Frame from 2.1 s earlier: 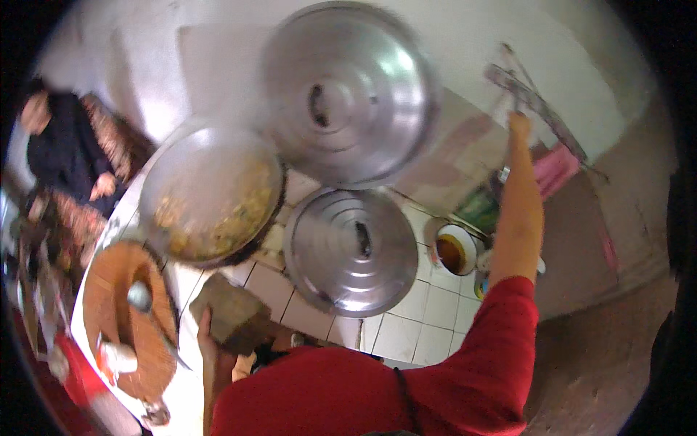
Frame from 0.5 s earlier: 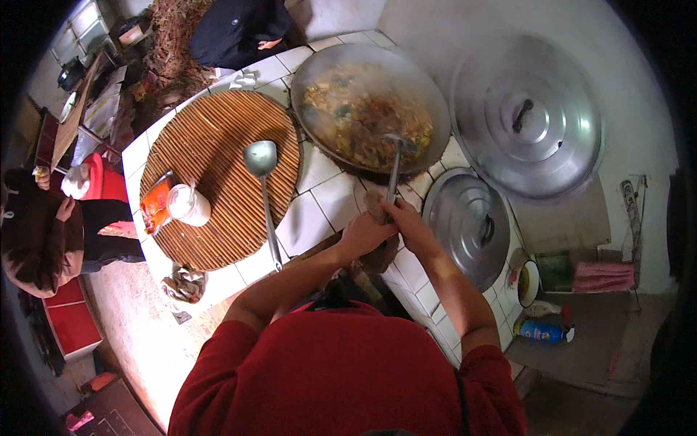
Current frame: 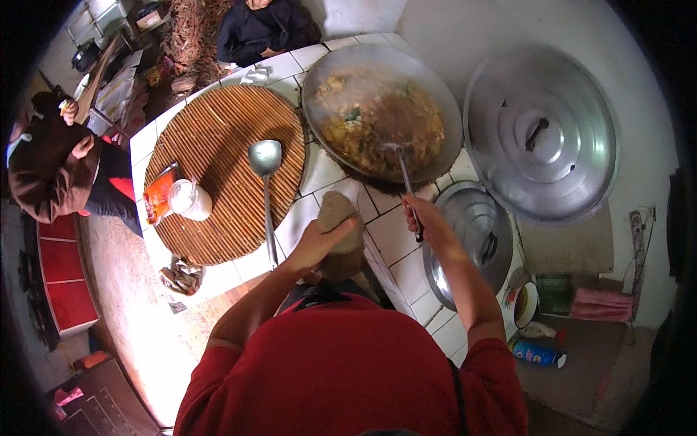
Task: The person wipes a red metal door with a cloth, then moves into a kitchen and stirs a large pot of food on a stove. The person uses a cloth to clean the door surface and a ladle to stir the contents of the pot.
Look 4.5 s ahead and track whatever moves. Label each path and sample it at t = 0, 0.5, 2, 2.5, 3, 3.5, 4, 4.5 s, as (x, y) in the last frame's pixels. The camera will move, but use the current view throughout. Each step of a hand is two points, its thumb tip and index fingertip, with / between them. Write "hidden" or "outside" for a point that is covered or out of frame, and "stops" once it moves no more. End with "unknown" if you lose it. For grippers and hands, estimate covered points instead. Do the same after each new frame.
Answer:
gray-brown cloth: (342, 232) (321, 220) (417, 197) (460, 218) (468, 220) (357, 354) (314, 278) (294, 238)
long-handled metal ladle: (406, 181) (402, 190) (442, 112) (416, 136) (410, 145) (426, 171) (400, 173) (368, 128)
left hand: (352, 222)/(352, 220) (298, 206)/(311, 210) (462, 301)/(488, 251) (493, 293)/(514, 257) (486, 301)/(492, 275) (409, 419)/(454, 387) outside/(426, 423) (241, 213)/(250, 193)
right hand: (408, 195)/(405, 204) (414, 212)/(416, 222) (449, 126)/(451, 138) (416, 142)/(417, 150) (411, 154)/(415, 162) (445, 197)/(452, 193) (412, 196)/(418, 192) (377, 142)/(380, 144)

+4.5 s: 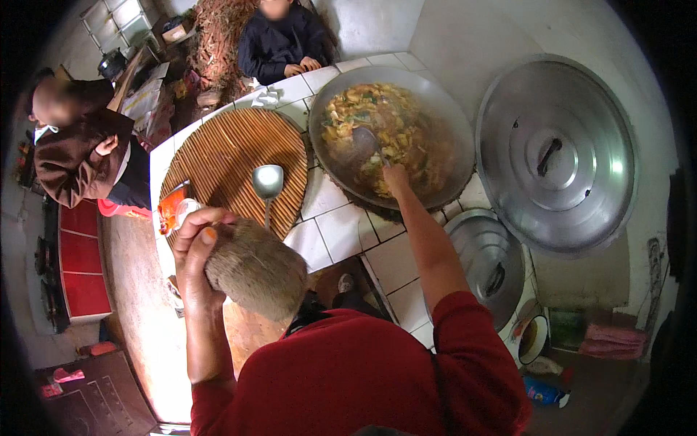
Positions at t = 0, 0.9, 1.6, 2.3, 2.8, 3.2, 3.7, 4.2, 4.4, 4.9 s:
gray-brown cloth: (256, 268) (261, 276) (264, 277) (271, 275) (271, 276) (273, 277) (269, 283) (268, 279) (275, 269) (278, 270)
long-handled metal ladle: (377, 153) (415, 112) (405, 144) (424, 196) (386, 185) (373, 153) (373, 104) (375, 124) (382, 133) (447, 137)
left hand: (207, 243)/(221, 225) (232, 287)/(242, 271) (240, 285)/(245, 266) (248, 279)/(258, 267) (249, 282)/(257, 266) (252, 285)/(258, 267) (250, 293)/(252, 274) (249, 290)/(251, 273) (256, 278)/(256, 261) (259, 277)/(261, 260)
right hand: (385, 167)/(389, 169) (422, 123)/(425, 123) (406, 149)/(412, 146) (441, 222)/(449, 221) (392, 203)/(400, 207) (380, 163)/(382, 172) (382, 113)/(389, 124) (383, 141)/(387, 145) (396, 152)/(402, 159) (450, 148)/(455, 147)

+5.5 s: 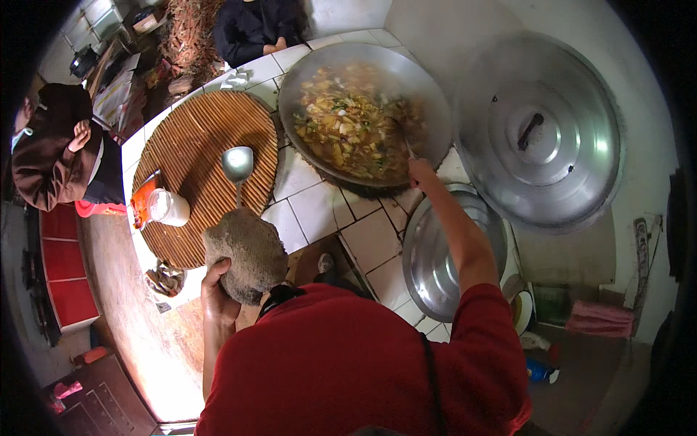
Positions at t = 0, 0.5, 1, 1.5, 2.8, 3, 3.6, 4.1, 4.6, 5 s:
gray-brown cloth: (246, 254) (246, 248) (239, 246) (245, 246) (243, 257) (242, 255) (243, 257) (250, 255) (259, 241) (247, 243)
long-handled metal ladle: (406, 142) (402, 152) (392, 169) (384, 173) (365, 107) (369, 85) (370, 91) (428, 102) (430, 142) (420, 151)
left hand: (225, 261)/(230, 242) (225, 254)/(233, 241) (217, 251)/(225, 235) (223, 253)/(230, 234) (225, 266)/(226, 249) (224, 264)/(226, 247) (224, 267)/(227, 250) (231, 262)/(232, 247) (240, 248)/(244, 230) (229, 249)/(235, 230)
right hand: (410, 158)/(414, 169) (409, 175)/(416, 180) (406, 199)/(415, 200) (396, 199)/(405, 202) (376, 131)/(385, 131) (376, 100)/(381, 110) (378, 105)/(384, 110) (425, 117)/(434, 113) (434, 155)/(432, 164) (424, 173)/(428, 179)

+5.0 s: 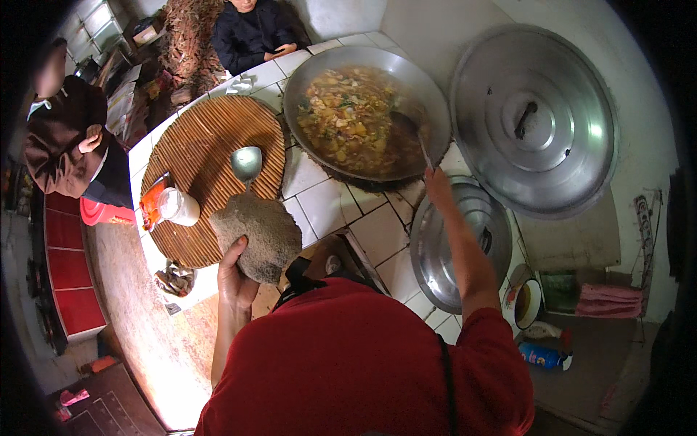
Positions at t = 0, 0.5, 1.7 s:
long-handled metal ladle: (421, 146) (399, 148) (389, 201)
left hand: (241, 239)/(247, 223) (229, 248)/(237, 231) (233, 252)/(242, 233)
right hand: (426, 167)/(431, 173) (407, 184)/(415, 178) (390, 240)/(400, 230)

